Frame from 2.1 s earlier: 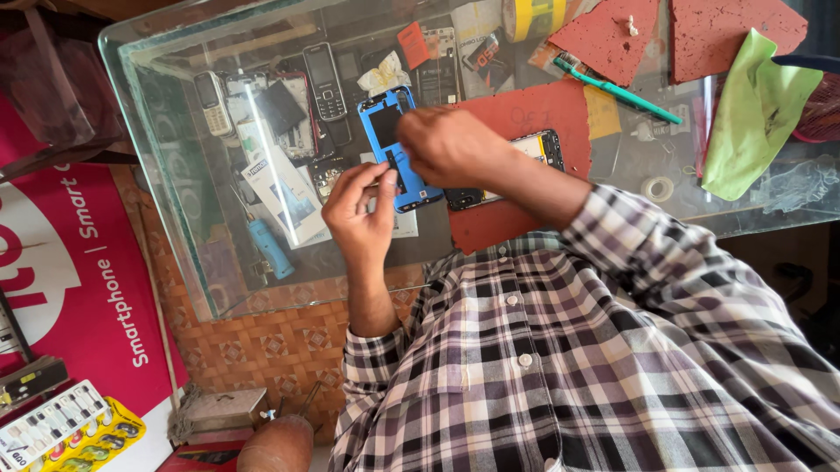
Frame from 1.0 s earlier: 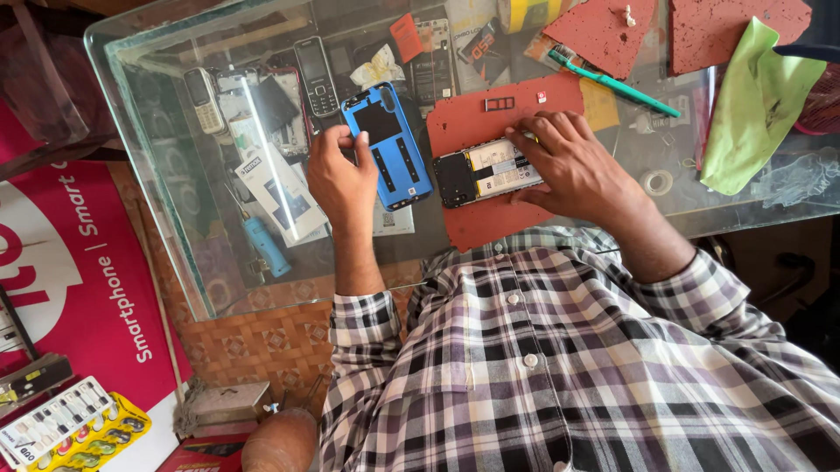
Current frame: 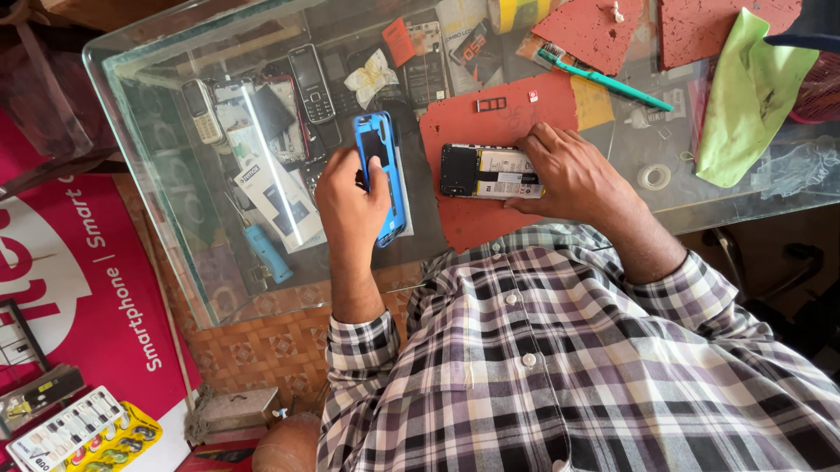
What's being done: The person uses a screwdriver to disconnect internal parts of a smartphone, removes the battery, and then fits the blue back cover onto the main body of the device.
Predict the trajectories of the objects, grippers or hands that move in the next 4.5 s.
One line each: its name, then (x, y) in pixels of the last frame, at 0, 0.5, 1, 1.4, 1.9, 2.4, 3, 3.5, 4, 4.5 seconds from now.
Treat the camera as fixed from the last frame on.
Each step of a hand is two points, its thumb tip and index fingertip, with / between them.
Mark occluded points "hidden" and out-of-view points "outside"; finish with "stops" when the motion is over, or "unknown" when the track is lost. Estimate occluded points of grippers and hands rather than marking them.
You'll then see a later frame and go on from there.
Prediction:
blue phone back cover: (382, 177) (392, 160) (502, 177) (511, 176) (507, 180) (507, 182) (518, 210) (527, 211) stops
black smartphone body: (499, 173) (515, 164) (534, 140) (506, 177) (504, 176) (503, 178) (518, 215) (527, 216) (523, 210) (530, 209)
left hand: (376, 160)/(370, 163) (377, 167)/(322, 132) (463, 185)/(441, 150) (455, 188)/(450, 148) (458, 190)/(449, 150) (455, 180)/(450, 150) (485, 232)/(502, 197) (483, 235)/(508, 196) (510, 222)/(517, 191) (495, 215)/(510, 191)
right hand: (510, 207)/(517, 142) (525, 192)/(548, 149) (560, 173)/(570, 151) (542, 195)/(527, 184) (519, 207)/(509, 169) (521, 215)/(509, 172) (533, 211)/(526, 184) (535, 221)/(533, 193) (533, 205)/(532, 192) (540, 209)/(546, 193)

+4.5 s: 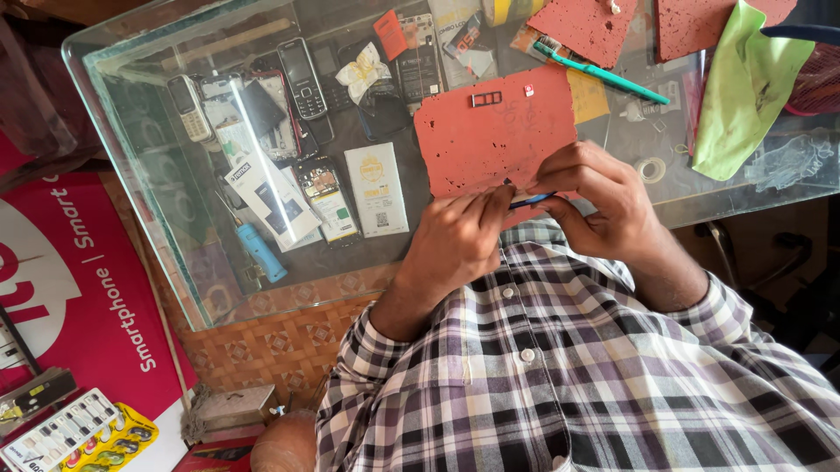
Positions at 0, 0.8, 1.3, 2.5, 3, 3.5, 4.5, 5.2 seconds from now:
blue phone back cover: (525, 201) (516, 165) (500, 169) (484, 170) (471, 178) (448, 155) (450, 162) (439, 159)
black smartphone body: (525, 205) (516, 167) (500, 173) (485, 174) (471, 183) (446, 164) (447, 173) (437, 168)
left hand: (490, 211)/(504, 186) (499, 175)/(501, 154) (486, 180)/(482, 163) (474, 180)/(460, 161) (430, 183)/(447, 169) (481, 178)/(413, 124) (478, 179)/(429, 132) (434, 165)/(402, 130)
right hand: (535, 204)/(541, 187) (523, 165)/(529, 154) (510, 174)/(513, 158) (507, 173)/(503, 158) (507, 197)/(490, 166) (498, 181)/(468, 143) (491, 175)/(476, 155) (485, 167)/(466, 147)

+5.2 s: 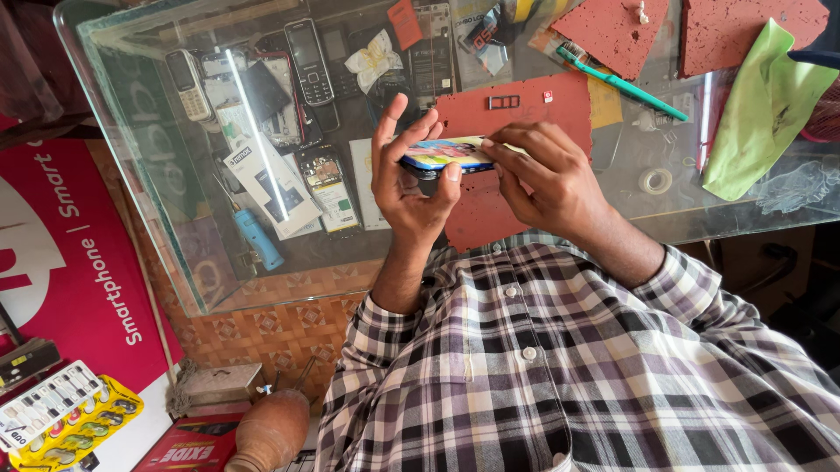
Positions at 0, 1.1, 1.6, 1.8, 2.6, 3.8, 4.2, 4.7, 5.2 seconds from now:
blue phone back cover: (459, 155) (522, 157) (467, 147) (464, 141) (464, 151) (512, 156) (539, 159) (607, 132) (622, 132)
black smartphone body: (457, 164) (519, 160) (465, 150) (461, 148) (461, 156) (505, 159) (510, 159) (472, 171) (476, 159)
left hand: (454, 160)/(423, 122) (535, 195)/(446, 112) (472, 149)/(421, 111) (476, 149)/(400, 108) (494, 169)/(404, 100) (535, 200)/(492, 107) (532, 203)/(485, 99) (466, 163)/(478, 123) (481, 146)/(471, 122)
right hand: (505, 166)/(489, 144) (540, 178)/(540, 139) (534, 201)/(510, 160) (533, 192)/(510, 154) (536, 207)/(513, 173) (542, 127)/(537, 120) (554, 102)/(538, 83) (616, 66)/(608, 50) (539, 177)/(534, 173)

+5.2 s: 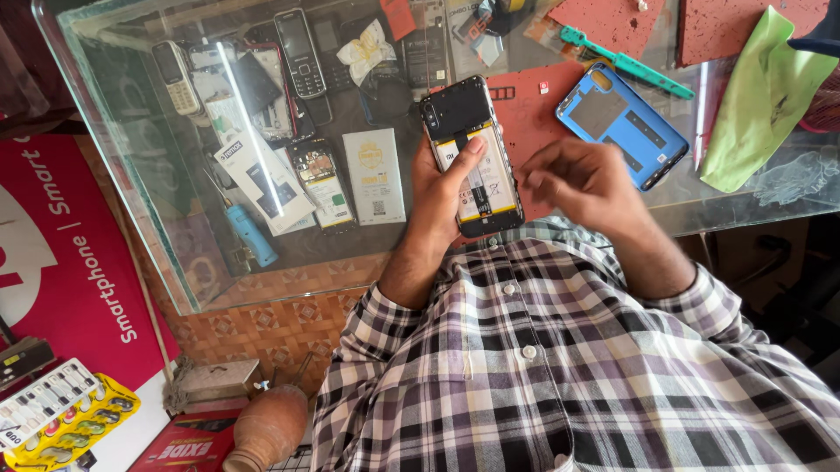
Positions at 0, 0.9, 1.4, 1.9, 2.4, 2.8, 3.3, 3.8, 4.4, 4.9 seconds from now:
blue phone back cover: (622, 127) (622, 127) (622, 127) (622, 127) (622, 127) (622, 127) (622, 127) (600, 128) (486, 150) (493, 154)
left hand: (478, 144)/(468, 119) (485, 138)/(473, 117) (491, 144)/(480, 120) (493, 148)/(481, 120) (496, 157)/(484, 122) (494, 157)/(488, 128) (441, 143)/(463, 108) (453, 153)/(478, 116) (430, 151)/(479, 113) (487, 160)/(488, 129)
right hand: (536, 175)/(531, 171) (516, 172)/(515, 172) (515, 152)/(518, 154) (517, 142)/(516, 125) (522, 130)/(520, 135) (541, 101)/(525, 127) (619, 176)/(679, 122) (611, 152)/(627, 144) (486, 204)/(489, 146) (502, 206)/(502, 152)

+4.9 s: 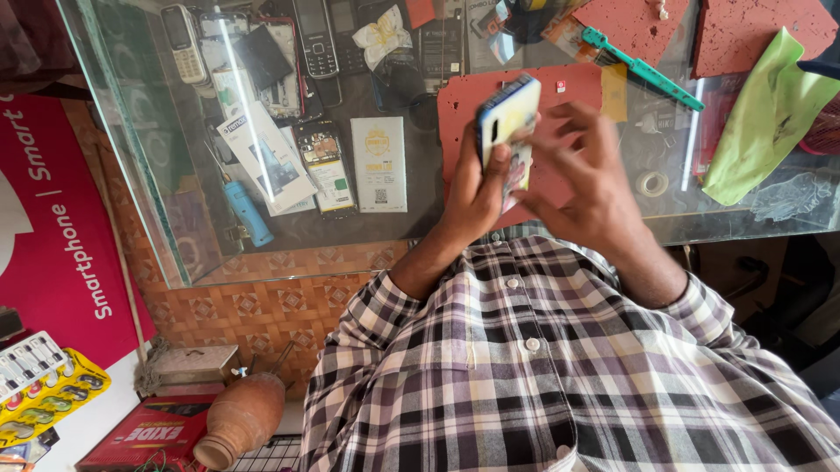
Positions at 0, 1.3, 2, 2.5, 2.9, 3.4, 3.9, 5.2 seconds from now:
blue phone back cover: (509, 142) (506, 170) (526, 158) (537, 177) (516, 186) (515, 154) (513, 154) (512, 165)
black smartphone body: (499, 142) (502, 170) (520, 159) (534, 175) (515, 187) (514, 160) (513, 159) (511, 168)
left hand: (504, 147)/(505, 116) (516, 168)/(508, 118) (528, 167)/(531, 139) (535, 201)/(545, 172) (509, 166)/(527, 164) (467, 168)/(505, 146) (505, 169)/(505, 152) (498, 170)/(507, 158)
right hand: (516, 195)/(523, 138) (490, 247)/(494, 124) (533, 188)/(551, 103) (587, 170)/(571, 153) (565, 152)/(569, 133) (550, 151)/(560, 137) (540, 155)/(553, 143) (524, 172)/(529, 164)

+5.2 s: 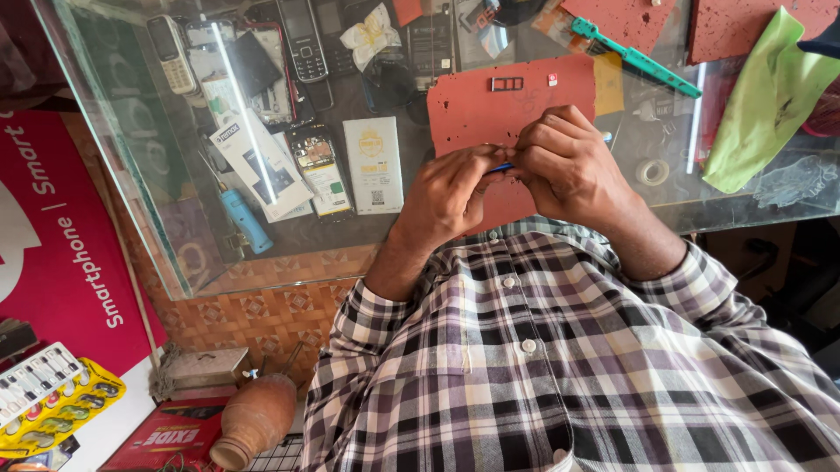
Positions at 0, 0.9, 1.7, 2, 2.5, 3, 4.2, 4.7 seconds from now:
blue phone back cover: (501, 167) (529, 139) (532, 170) (501, 145) (505, 150) (521, 142) (520, 162) (531, 170)
black smartphone body: (501, 169) (529, 143) (532, 173) (501, 154) (505, 152) (521, 145) (519, 167) (531, 173)
left hand: (489, 171)/(497, 158) (495, 153)/(500, 134) (523, 183)/(521, 156) (460, 153)/(458, 135) (500, 165)/(494, 139) (495, 156)/(492, 140) (511, 174)/(508, 148) (527, 173)/(520, 157)
right hand: (515, 172)/(519, 164) (565, 139)/(570, 124) (535, 170)/(547, 151) (523, 175)/(542, 131) (530, 155)/(536, 144) (552, 146)/(561, 132) (535, 164)/(548, 146) (530, 178)/(542, 157)

